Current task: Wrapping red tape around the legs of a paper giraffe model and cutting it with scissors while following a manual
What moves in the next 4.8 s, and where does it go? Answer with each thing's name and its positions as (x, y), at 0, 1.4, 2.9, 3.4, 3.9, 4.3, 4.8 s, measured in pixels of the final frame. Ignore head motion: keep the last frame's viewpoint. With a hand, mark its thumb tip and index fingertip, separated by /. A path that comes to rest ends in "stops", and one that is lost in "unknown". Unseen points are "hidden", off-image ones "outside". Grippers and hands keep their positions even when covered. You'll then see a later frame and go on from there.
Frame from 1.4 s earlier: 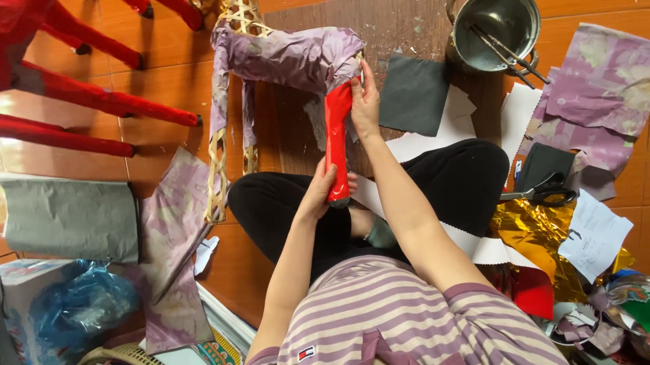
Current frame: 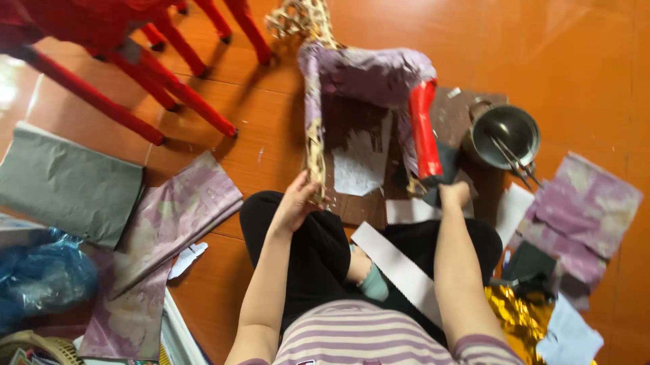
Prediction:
bamboo animal model with purple paper: (361, 76) (375, 66) (365, 69) (357, 68) (366, 66) (376, 70) (377, 77)
finished red paper animal model: (173, 15) (173, 15) hidden hidden hidden (607, 154) (607, 154)
dark grey paper square: (443, 172) hidden (468, 163) (468, 163) (468, 163) (468, 163) (477, 171)
left hand: (317, 181)/(309, 168) (308, 144)/(311, 144) (301, 153)/(300, 153) (290, 155)/(295, 161) (293, 151)/(300, 158) (306, 156)/(307, 154) (310, 164)/(312, 165)
right hand: (438, 184)/(451, 185) (247, 72)/(250, 66) unknown

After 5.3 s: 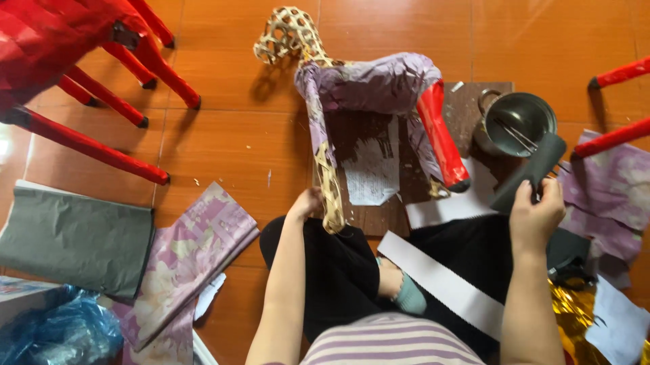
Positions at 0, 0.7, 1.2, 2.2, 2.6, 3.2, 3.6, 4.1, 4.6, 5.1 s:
bamboo animal model with purple paper: (366, 84) (361, 137) (330, 160) (325, 157) (325, 155) (325, 157) (325, 156) (326, 161) (332, 152) (363, 92)
dark grey paper square: (530, 172) (355, 232) (327, 222) (326, 203) (340, 211) (345, 212) (334, 208) (335, 211) (338, 212) (342, 208)
red tape strip with white backing: (447, 209) (447, 209) (447, 209) (447, 209) (447, 209) (447, 209) (447, 209) (447, 209) (447, 209) (471, 176)
left hand: (322, 196)/(319, 199) (337, 242)/(317, 226) (311, 234)/(325, 233) (334, 204)/(313, 196) (350, 189)/(315, 171) (352, 195)/(317, 173) (346, 192)/(322, 178) (346, 195)/(332, 185) (342, 195)/(317, 183) (342, 195)/(332, 192)
right hand: (524, 184)/(530, 185) (377, 238)/(375, 210) (371, 229)/(368, 189) (336, 202)/(341, 205) (339, 200)/(344, 205) (344, 222)/(349, 220) (341, 207)/(345, 190) (350, 204)/(342, 193) (405, 243)/(409, 235) (495, 165)/(489, 162)

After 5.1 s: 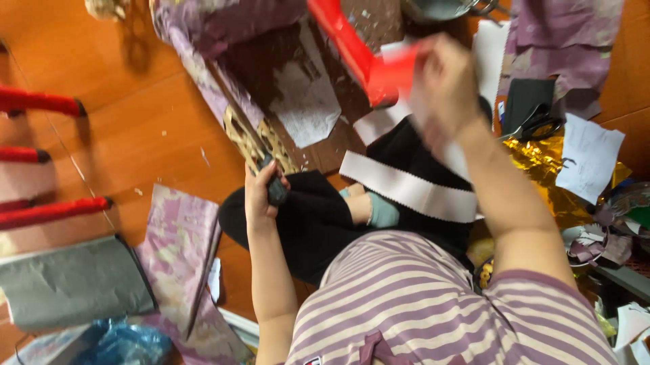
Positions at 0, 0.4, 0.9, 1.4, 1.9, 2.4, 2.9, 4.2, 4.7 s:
bamboo animal model with purple paper: (234, 30) outside (234, 2) (244, 56) (252, 70) (263, 63) (268, 65) (265, 52) (275, 32)
dark grey paper square: (274, 186) (275, 186) (283, 184) (285, 187) (288, 190) (290, 193) (291, 193) (290, 197) (299, 193)
red tape strip with white backing: (406, 76) (436, 42) (433, 27) (336, 156) (312, 157) (308, 154) (307, 148) (290, 144) (311, 119)
left hand: (275, 163)/(265, 161) (272, 159)/(263, 158) (281, 157)/(269, 153) (239, 161)/(246, 155) (262, 182)/(264, 182) (254, 181)/(266, 184) (266, 187)/(264, 171) (246, 179)/(195, 185) (334, 93)/(338, 66)
right hand: (422, 59)/(415, 58) outside outside (288, 181)/(268, 173) (284, 201)/(264, 183) (293, 165)/(299, 157) (293, 160)/(299, 159) (260, 177)/(267, 171) (284, 151)/(302, 145)

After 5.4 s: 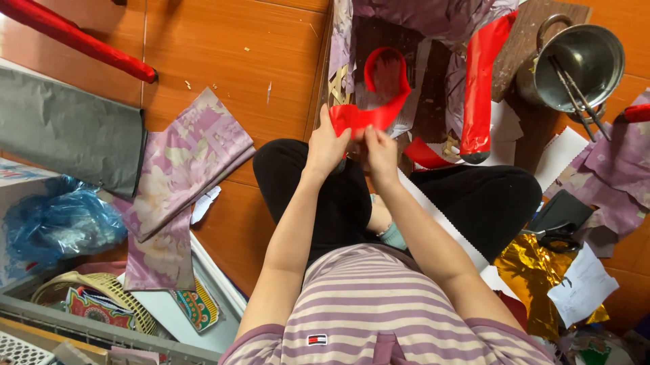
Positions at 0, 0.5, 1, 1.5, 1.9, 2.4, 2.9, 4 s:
bamboo animal model with purple paper: (416, 18) (419, 15) (421, 7) (425, 3) outside (417, 1) outside outside
red tape strip with white backing: (381, 112) (376, 96) (381, 88) (288, 86) (396, 82) (379, 87) (334, 116) (337, 124)
left hand: (349, 128)/(325, 104) (360, 134)/(322, 95) (317, 100)/(309, 127) (290, 87)/(277, 75) (378, 99)/(367, 70) (345, 118)/(326, 92) (350, 105)/(315, 84) (366, 105)/(337, 58)
right hand: (359, 123)/(355, 133) (332, 97)/(330, 101) (331, 93)/(330, 109) (328, 99)/(335, 91) (342, 105)/(350, 113) (354, 105)/(350, 109) (324, 91)/(331, 92) (331, 63)/(334, 75)

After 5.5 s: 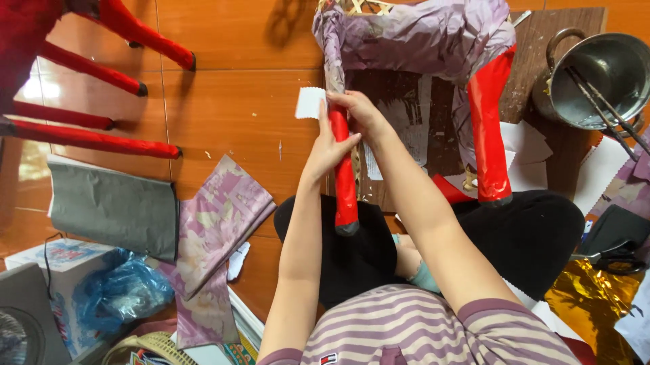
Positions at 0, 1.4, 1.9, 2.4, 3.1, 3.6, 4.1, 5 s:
bamboo animal model with purple paper: (411, 43) (417, 33) (405, 31) (402, 37) (397, 40) (400, 37) (408, 32) (405, 41)
dark grey paper square: (346, 229) (348, 222) (357, 219) (362, 223) (359, 223) (358, 223) (360, 223) (353, 219)
red tape strip with white backing: (343, 167) (344, 160) (349, 152) (355, 159) (350, 149) (350, 152) (355, 157) (346, 146)
thin glue stick: (601, 115) (617, 106) (482, 105) (351, 120) (620, 95) (613, 109) stops
left hand: (359, 132)/(327, 100) (330, 87)/(331, 67) (315, 89)/(318, 71) (308, 93)/(315, 76) (299, 92)/(322, 75) (297, 92)/(320, 68) (356, 110)/(332, 86) (318, 97)/(303, 85)
right hand: (325, 95)/(330, 102) (591, 132)/(587, 130) (501, 152)/(494, 128) (380, 142)/(365, 135) (631, 130)/(631, 123) (342, 90)/(353, 85) (348, 73)/(350, 85) (362, 177)/(341, 184)

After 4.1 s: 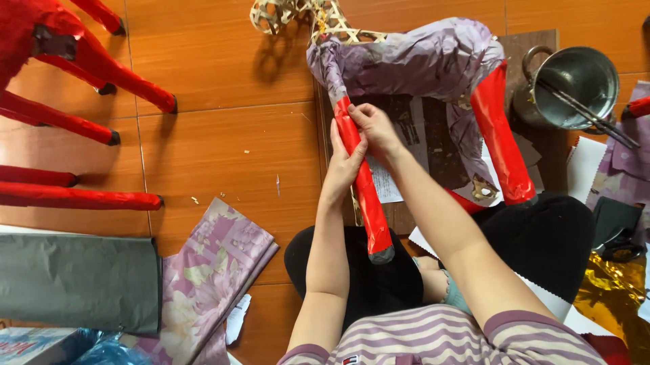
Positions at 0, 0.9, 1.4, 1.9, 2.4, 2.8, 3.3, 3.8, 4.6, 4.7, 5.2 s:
bamboo animal model with purple paper: (406, 63) (412, 69) (446, 72) (359, 88) (360, 110) (354, 117) (369, 125) (350, 116) (328, 111) (324, 115) (319, 133)
dark grey paper square: (382, 255) (377, 253) (391, 196) (421, 259) (409, 260) (399, 254) (407, 262) (401, 257) (391, 257) (392, 259) (392, 269)
red tape strip with white backing: (366, 188) (360, 176) (382, 106) (411, 190) (402, 199) (395, 196) (404, 206) (397, 200) (385, 200) (384, 201) (389, 215)
black-handled scissors: (616, 246) (616, 246) (616, 246) (616, 246) (616, 246) outside (527, 339) hidden hidden hidden hidden
folded dark grey paper: (616, 220) (616, 220) (616, 220) (616, 220) (616, 220) (616, 220) (616, 220) (616, 220) (613, 225) (616, 224) (605, 228)
gold foil sheet: (612, 292) (612, 292) (612, 292) (612, 292) (612, 292) (640, 305) (649, 332) stops
left hand: (364, 140)/(333, 120) (320, 131)/(301, 121) (300, 242)/(306, 203) (384, 219)/(356, 183) (357, 219)/(349, 204) (359, 222)/(355, 212) (371, 235)/(368, 221) (370, 234)/(367, 220) (368, 233)/(358, 227) (369, 234)/(358, 228) (379, 251)/(369, 233)
right hand: (350, 105)/(351, 117) (381, 207)/(358, 217) (425, 170)/(402, 161) (578, 225)/(581, 226) (587, 268)/(578, 252) outside (540, 364)/(544, 358) (546, 341)/(541, 338) (590, 229)/(608, 230) (589, 229)/(609, 229) (593, 235)/(599, 236)

